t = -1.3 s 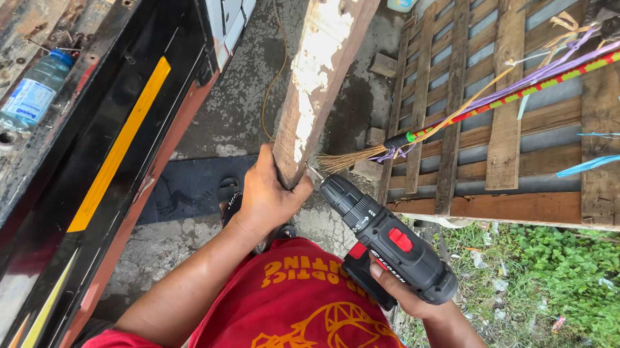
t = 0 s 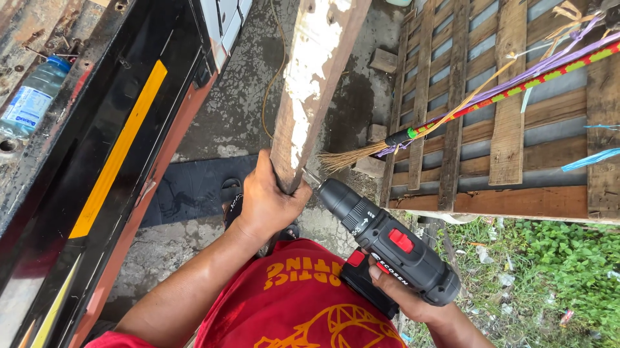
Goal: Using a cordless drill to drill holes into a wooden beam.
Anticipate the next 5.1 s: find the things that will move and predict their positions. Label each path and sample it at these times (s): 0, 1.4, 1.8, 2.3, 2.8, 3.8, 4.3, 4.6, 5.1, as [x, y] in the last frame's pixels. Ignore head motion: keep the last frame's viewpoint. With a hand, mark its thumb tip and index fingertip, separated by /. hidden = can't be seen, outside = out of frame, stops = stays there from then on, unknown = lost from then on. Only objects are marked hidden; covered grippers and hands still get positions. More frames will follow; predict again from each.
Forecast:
wooden beam with peeling white paint: [299, 130] [297, 134] [298, 134] [298, 134] [298, 135] [292, 133] [252, 137] [265, 136] [269, 132]
black and red cordless drill: [392, 244] [393, 241] [393, 239] [392, 236] [390, 233] [380, 229] [393, 238] [372, 230] [366, 229]
left hand: [303, 179]/[282, 158] [303, 182]/[281, 160] [304, 183]/[281, 161] [305, 185]/[281, 158] [303, 183]/[281, 157] [300, 178]/[275, 156] [275, 171]/[259, 145] [283, 177]/[276, 150] [292, 174]/[276, 146]
right hand: [374, 272]/[372, 254] [373, 271]/[370, 249] [373, 269]/[372, 242] [372, 266]/[369, 248] [370, 261]/[367, 245] [362, 260]/[359, 240] [375, 269]/[372, 250] [358, 263]/[358, 244] [352, 261]/[350, 245]

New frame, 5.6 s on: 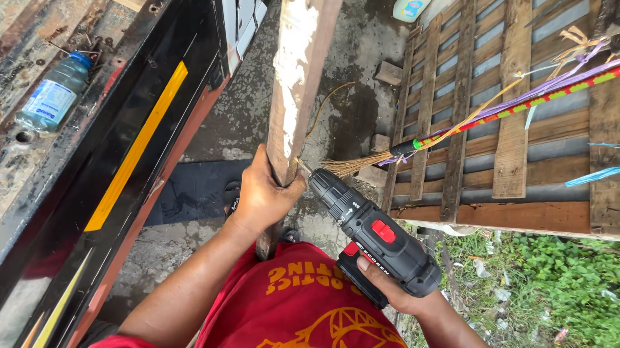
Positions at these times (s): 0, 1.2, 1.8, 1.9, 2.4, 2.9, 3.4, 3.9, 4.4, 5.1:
wooden beam with peeling white paint: [287, 130] [310, 134] [309, 133] [309, 132] [308, 132] [294, 131] [282, 129] [291, 84] [298, 84] [313, 110]
black and red cordless drill: [376, 234] [392, 224] [391, 222] [391, 221] [388, 218] [380, 222] [417, 241] [411, 234] [424, 236] [395, 237]
left hand: [301, 172]/[283, 151] [312, 182]/[288, 161] [311, 182]/[286, 160] [310, 181]/[286, 159] [310, 179]/[284, 158] [302, 174]/[276, 150] [290, 168]/[279, 145] [310, 121]/[301, 103] [325, 112]/[300, 86] [324, 141]/[299, 114]
right hand: [363, 263]/[361, 247] [370, 252]/[370, 229] [369, 249]/[371, 227] [369, 249]/[370, 224] [365, 245]/[365, 230] [359, 250]/[358, 235] [390, 266]/[387, 231] [384, 261]/[383, 246] [390, 263]/[395, 240] [368, 266]/[370, 255]

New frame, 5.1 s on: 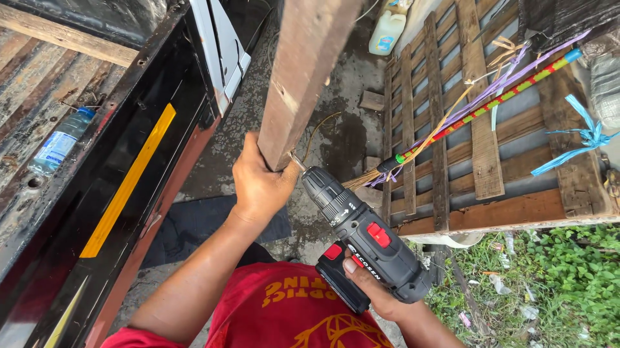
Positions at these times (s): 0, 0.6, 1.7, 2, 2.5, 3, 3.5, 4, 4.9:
wooden beam with peeling white paint: [282, 130] [287, 133] [293, 139] [294, 141] [299, 141] [301, 140] [300, 138] [293, 141] [281, 150]
black and red cordless drill: [369, 237] [363, 253] [365, 263] [365, 263] [370, 260] [369, 254] [369, 248] [365, 240] [351, 223]
left hand: [294, 156]/[270, 136] [302, 158]/[280, 140] [305, 163]/[282, 146] [305, 163]/[281, 146] [304, 162]/[283, 144] [307, 162]/[286, 142] [305, 163]/[285, 143] [299, 164]/[280, 144] [288, 179]/[265, 166]
right hand: [348, 266]/[349, 256] [344, 273]/[345, 250] [344, 279]/[348, 261] [344, 279]/[346, 264] [349, 276]/[350, 263] [347, 272]/[349, 255] [345, 268]/[347, 249] [343, 262]/[343, 246] [339, 250]/[338, 232]

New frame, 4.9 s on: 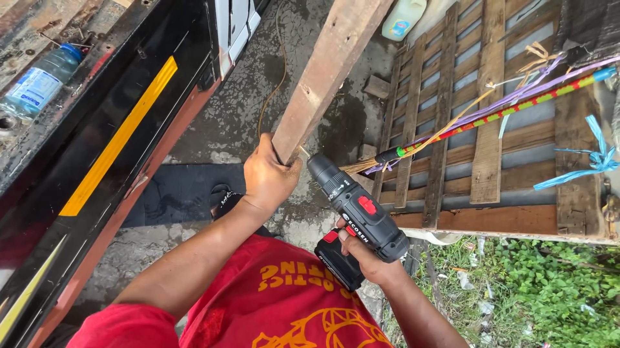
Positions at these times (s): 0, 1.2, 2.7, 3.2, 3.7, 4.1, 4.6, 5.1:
wooden beam with peeling white paint: [294, 126] [296, 128] [293, 127] [254, 122] [332, 158] [352, 130] [292, 100] [293, 110]
black and red cordless drill: [358, 210] [360, 205] [356, 201] [384, 224] [462, 246] [457, 254] [366, 201] [355, 202]
left hand: [299, 157]/[276, 140] [298, 160]/[277, 142] [296, 157]/[274, 141] [267, 148]/[257, 128] [347, 196]/[335, 159] [369, 167]/[336, 126] [313, 128]/[302, 112] [305, 140]/[289, 125]
right hand: [344, 235]/[344, 218] [343, 231]/[343, 221] [339, 227]/[340, 211] [360, 246]/[362, 222] [424, 260]/[430, 229] [422, 266]/[428, 229] [349, 234]/[353, 221] [341, 236]/[344, 227]

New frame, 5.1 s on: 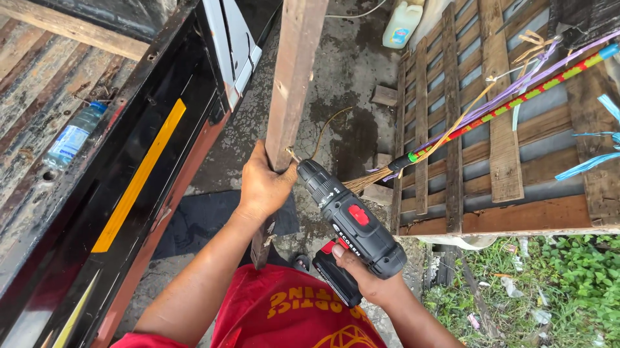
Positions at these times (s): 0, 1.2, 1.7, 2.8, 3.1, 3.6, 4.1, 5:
wooden beam with peeling white paint: [282, 135] [296, 154] [298, 155] [293, 151] [292, 150] [290, 149] stops
black and red cordless drill: [352, 218] [363, 225] [365, 221] [359, 212] [360, 210] [357, 207] [355, 206] [353, 202]
left hand: [295, 162]/[280, 149] [300, 186]/[280, 165] [303, 188]/[281, 171] [297, 184]/[276, 167] [297, 183]/[275, 166] stops
right hand: [339, 254]/[342, 244] [348, 253]/[347, 230] [346, 249]/[346, 240] [344, 240]/[343, 226] [344, 238]/[343, 226] [342, 236]/[341, 224] [339, 235]/[339, 224] [338, 229]/[338, 222]

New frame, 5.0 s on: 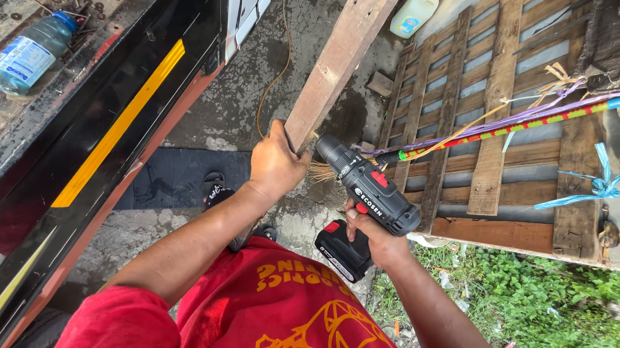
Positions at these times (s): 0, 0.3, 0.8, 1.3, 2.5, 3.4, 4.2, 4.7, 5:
wooden beam with peeling white paint: [306, 116] [306, 116] [303, 114] [289, 103] [379, 251] [111, 39] outside [50, 86] [41, 157]
black and red cordless drill: [370, 189] [370, 188] [366, 191] [432, 249] hidden [354, 200] [309, 148] [332, 165] [325, 180]
left hand: [307, 154]/[285, 135] [307, 154]/[285, 135] [302, 148]/[281, 126] [297, 136]/[293, 113] [352, 301]/[356, 242] [151, 66]/[133, 28] outside [60, 108]/[30, 91] [101, 132]/[79, 112]
right hand: [350, 213]/[350, 206] [351, 212]/[351, 204] [343, 220]/[344, 210] [403, 268]/[406, 236] unknown

